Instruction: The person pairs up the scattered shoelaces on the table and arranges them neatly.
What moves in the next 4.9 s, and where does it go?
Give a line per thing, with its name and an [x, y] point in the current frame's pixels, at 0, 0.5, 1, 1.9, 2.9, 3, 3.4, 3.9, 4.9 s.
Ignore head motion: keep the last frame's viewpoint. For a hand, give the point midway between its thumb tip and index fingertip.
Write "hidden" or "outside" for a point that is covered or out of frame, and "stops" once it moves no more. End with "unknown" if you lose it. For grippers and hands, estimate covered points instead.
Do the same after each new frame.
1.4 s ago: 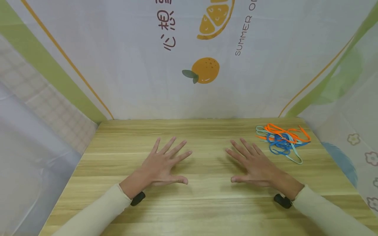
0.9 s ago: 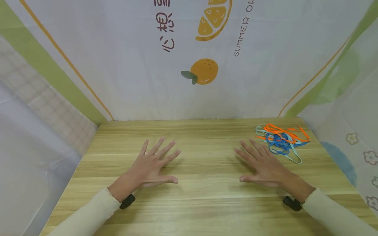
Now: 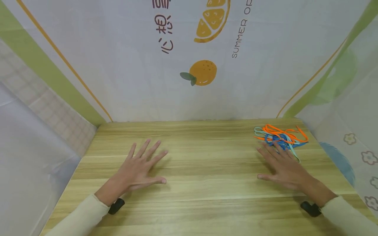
tangled bunch of shoelaces: [280, 138] [280, 138] [277, 139] [269, 141] [243, 159] [240, 161] [232, 170] [222, 177] [213, 188]
left hand: [164, 165] [187, 154] [213, 147] [233, 147] [222, 154] [219, 157] [209, 166] [198, 172] [185, 180]
right hand: [256, 161] [270, 147] [279, 137] [274, 142] [245, 160] [243, 161] [234, 168] [225, 176] [213, 187]

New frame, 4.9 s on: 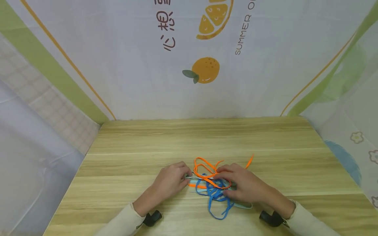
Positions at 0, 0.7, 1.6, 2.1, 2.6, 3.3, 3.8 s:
orange shoelace: [206, 170] [208, 169] [211, 169] [216, 169] [215, 164] [202, 141] [199, 132]
left hand: [187, 179] [202, 188] [207, 189] [209, 178] [212, 167] [196, 145] [187, 135]
right hand: [215, 186] [218, 184] [218, 178] [221, 175] [220, 165] [234, 147] [248, 132]

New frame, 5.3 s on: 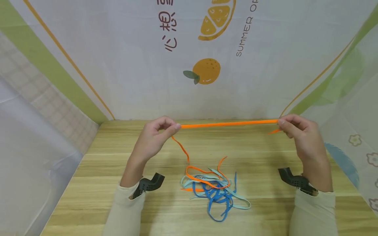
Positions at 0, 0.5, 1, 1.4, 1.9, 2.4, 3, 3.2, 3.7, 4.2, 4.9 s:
orange shoelace: [210, 125] [217, 122] [218, 122] [218, 122] [219, 122] [220, 122] [221, 123] [222, 123] [223, 124] [222, 125] [216, 131]
left hand: [176, 128] [166, 125] [159, 123] [156, 124] [151, 123] [147, 123] [141, 123] [140, 123] [136, 123] [138, 123] [143, 129]
right hand: [276, 123] [284, 123] [287, 124] [288, 124] [292, 125] [294, 124] [300, 124] [301, 124] [306, 125] [302, 127] [285, 132]

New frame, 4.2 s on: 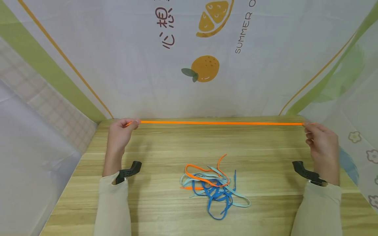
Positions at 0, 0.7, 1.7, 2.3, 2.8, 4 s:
orange shoelace: [221, 123] [215, 129] [211, 138] stops
left hand: [136, 122] [141, 128] [143, 134] [144, 136] [145, 136] [141, 137]
right hand: [302, 124] [284, 130] [276, 133] [275, 135] stops

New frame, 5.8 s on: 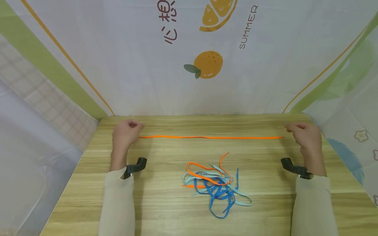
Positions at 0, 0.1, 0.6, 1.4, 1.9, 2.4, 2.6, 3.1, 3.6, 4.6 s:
orange shoelace: [197, 175] [197, 175] [197, 175] [197, 175] [196, 173] [208, 153] [210, 151] [215, 149] [213, 145] [215, 135]
left hand: [139, 126] [142, 124] [177, 131] [186, 166] [189, 159] [199, 155] [204, 153] [210, 155] [201, 149] [179, 137]
right hand: [282, 126] [281, 124] [257, 125] [218, 151] [210, 153] [205, 157] [207, 156] [213, 156] [221, 153] [245, 140]

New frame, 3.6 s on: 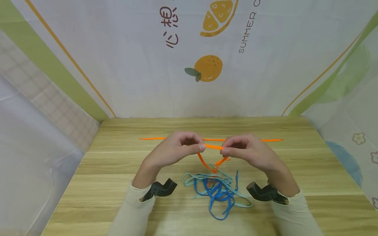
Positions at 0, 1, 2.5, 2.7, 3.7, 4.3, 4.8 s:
orange shoelace: [213, 147] [215, 136] [215, 127] [215, 127] [217, 126] [219, 126] [221, 126]
left hand: [201, 150] [179, 139] [155, 129] [152, 128] [140, 126] [132, 124] [127, 124]
right hand: [220, 154] [244, 141] [270, 131] [273, 131] [293, 131] [303, 130] [313, 129]

